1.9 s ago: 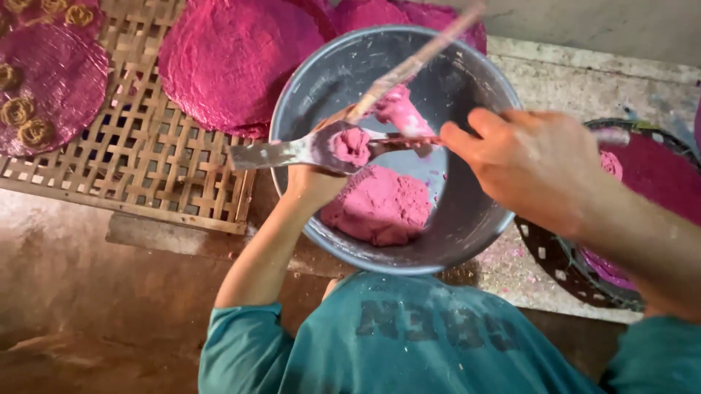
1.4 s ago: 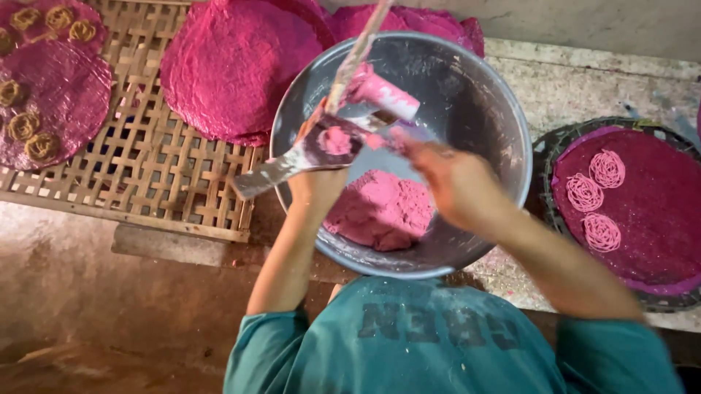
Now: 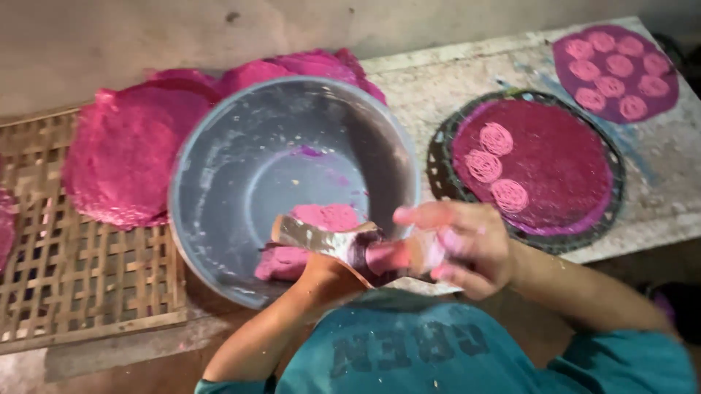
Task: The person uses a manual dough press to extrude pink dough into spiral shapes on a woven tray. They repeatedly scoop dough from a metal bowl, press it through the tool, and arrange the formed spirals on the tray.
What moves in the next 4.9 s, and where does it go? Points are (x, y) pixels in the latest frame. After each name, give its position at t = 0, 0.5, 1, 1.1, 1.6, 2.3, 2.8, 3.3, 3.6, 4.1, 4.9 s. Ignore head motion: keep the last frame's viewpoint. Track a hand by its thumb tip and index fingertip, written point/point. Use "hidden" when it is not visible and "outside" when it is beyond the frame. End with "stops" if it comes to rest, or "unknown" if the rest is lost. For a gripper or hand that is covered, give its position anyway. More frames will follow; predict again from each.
wooden hand dough press: (372, 250) (535, 188) (660, 120) (648, 121) (572, 137) (528, 128) (528, 120) (531, 118) (521, 125) (544, 121) (542, 103)
round dark woven tray with magenta liner: (528, 170) (528, 170) (501, 153) (494, 153) (512, 146) stops
left hand: (390, 270)/(383, 255) (533, 226)/(529, 202) (436, 178)/(422, 152) (422, 160)/(414, 136) (489, 83)/(532, 62) (451, 87)/(465, 87) (453, 76)/(467, 79) (453, 76)/(467, 77) (460, 117)/(470, 124) (465, 95)/(483, 85) (469, 58)/(488, 67)
right hand: (443, 265)/(434, 233) (616, 209)/(540, 176) (682, 172)/(633, 150) (676, 173)/(623, 153) (624, 147)/(572, 177) (562, 136)/(558, 174) (565, 132)/(562, 167) (563, 131)/(563, 159) (559, 132)/(552, 154) (591, 126)/(566, 161) (575, 111)/(573, 143)

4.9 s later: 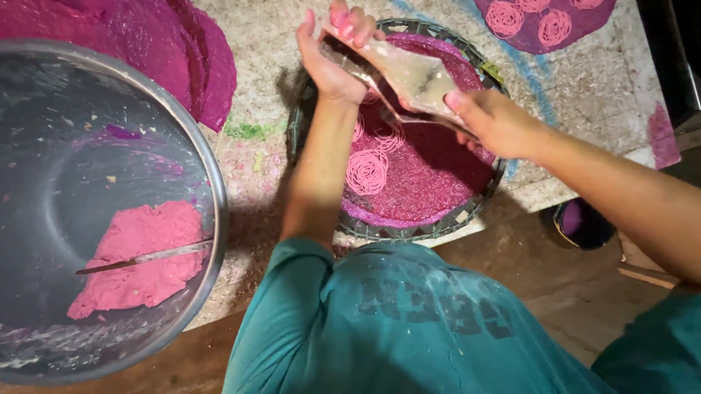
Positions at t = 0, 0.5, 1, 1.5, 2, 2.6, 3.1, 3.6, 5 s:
wooden hand dough press: (414, 85) (418, 79) (431, 74) (432, 68) (460, 91) (449, 91) (457, 94) (482, 92) (328, 247)
left hand: (307, 13)/(336, 29) (308, 3)/(334, 20) (338, 15)/(369, 19) (369, 92)/(372, 87) (383, 7)/(399, 22) (382, 13)/(387, 34) (395, 14)/(395, 37) (418, 50)/(453, 77) (224, 200)/(219, 156)
right hand: (454, 98)/(457, 134) (455, 90)/(461, 128) (474, 86)/(478, 121) (466, 86)/(466, 112) (499, 100)/(493, 142) (489, 102)/(492, 141) (499, 103)/(502, 144) (531, 109)/(524, 143) (415, 247)/(418, 182)

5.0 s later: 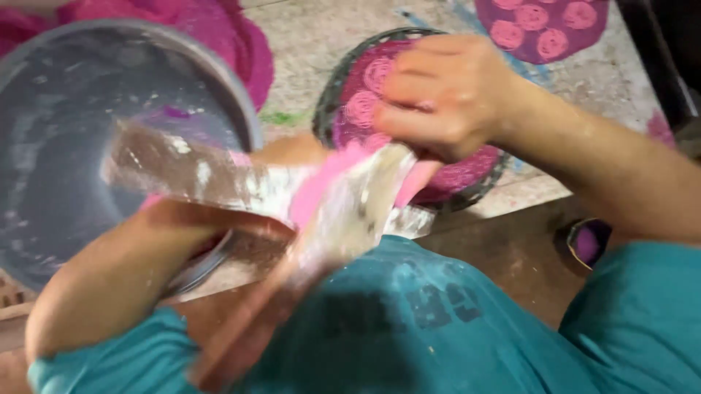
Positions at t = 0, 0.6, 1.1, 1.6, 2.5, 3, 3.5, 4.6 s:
wooden hand dough press: (323, 202) (85, 279) (12, 262) outside outside outside outside outside
thin flat scooping stick: hidden hidden hidden (143, 238) (25, 244) (151, 212) hidden outside
left hand: (237, 166)/(235, 128) (48, 306)/(63, 280) (27, 299)/(27, 275) (10, 326)/(8, 297) (23, 317)/outside outside outside (24, 289)/outside
right hand: (391, 182)/(395, 122) (118, 259)/(104, 240) (100, 263)/(78, 247) (150, 242)/(151, 232) (55, 252)/(7, 243) (136, 224)/(131, 219) (127, 259)/(125, 252) outside

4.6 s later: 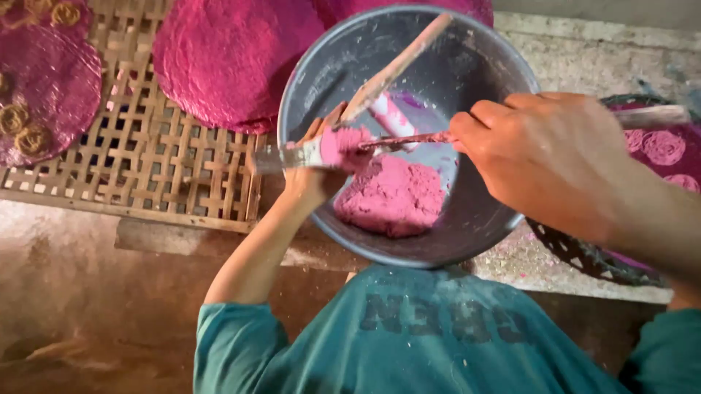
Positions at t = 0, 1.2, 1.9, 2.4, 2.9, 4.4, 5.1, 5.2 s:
wooden hand dough press: (345, 137) (343, 94) (368, 141) (363, 133) (333, 103) outside outside outside
thin flat scooping stick: (482, 134) (395, 140) (459, 136) (446, 140) (386, 141) (447, 133) stops
left hand: (374, 166)/(364, 151) (349, 101)/(332, 58) (382, 159)/(379, 125) (385, 158)/(389, 124) (346, 119)/(312, 65) (666, 182)/(660, 158) (616, 98)/(627, 84) (628, 103)/(677, 86)
right hand: (458, 145)/(477, 142) (397, 151)/(388, 124) (405, 161)/(403, 153) (402, 158)/(399, 148) (383, 151)/(372, 116) outside outside outside/(698, 198)

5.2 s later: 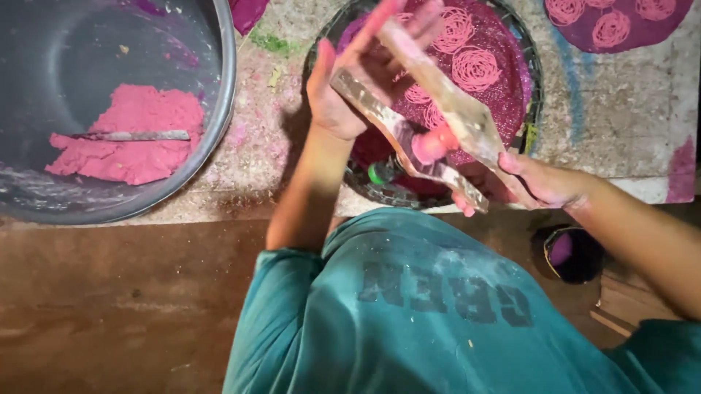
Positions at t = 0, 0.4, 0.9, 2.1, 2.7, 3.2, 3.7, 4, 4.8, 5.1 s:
wooden hand dough press: (444, 134) (434, 103) (424, 103) (459, 75) (524, 90) (483, 130) (477, 114) (464, 123) (477, 105) (473, 102)
left hand: (315, 58)/(387, 18) (330, 31)/(348, 19) (312, 19)/(335, 20) (390, 88)/(403, 83) (402, 170)/(422, 149) (378, 33)/(423, 40) (380, 38)/(398, 49) (366, 44)/(386, 53) (380, 30)/(415, 33) (417, 104)/(436, 105)
right hand: (505, 153)/(454, 156) (485, 122)/(465, 164) (476, 125)/(469, 168) (498, 106)/(483, 131) (576, 135)/(510, 135) (534, 142)/(498, 175) (513, 132)/(510, 170) (511, 140)/(508, 182) (518, 127)/(506, 144) (511, 129)/(498, 136)

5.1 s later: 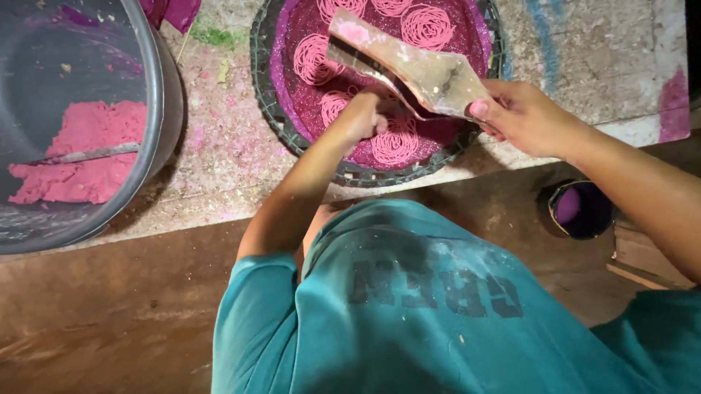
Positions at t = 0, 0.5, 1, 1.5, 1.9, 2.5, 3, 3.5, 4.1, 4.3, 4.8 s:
wooden hand dough press: (433, 81) (585, 59) (558, 62) (418, 97) (405, 95) (403, 75) (416, 70) (416, 67) (548, 130) (528, 149) (529, 141)
round dark woven tray with magenta liner: (378, 70) (378, 70) (377, 65) (367, 74) (367, 74) (367, 74) (367, 74) (367, 74) (367, 74) (360, 98) (367, 67)
left hand: (381, 91)/(402, 88) (309, 161)/(265, 131) (259, 56)/(253, 31) (301, 22)/(328, 31) (293, 39)/(316, 56) (282, 18)/(305, 35) (303, 10)/(318, 24) (368, 103)/(367, 84) (272, 166)/(271, 145) (268, 118)/(265, 99) (280, 52)/(270, 33)
right hand: (475, 104)/(466, 112) (642, 108)/(555, 120) (611, 99)/(532, 116) (467, 93)/(470, 143) (450, 96)/(468, 129) (449, 81)/(459, 107) (458, 74)/(465, 97) (457, 81)/(454, 90) (536, 161)/(562, 165) (524, 174)/(558, 174) (454, 79)/(469, 57)

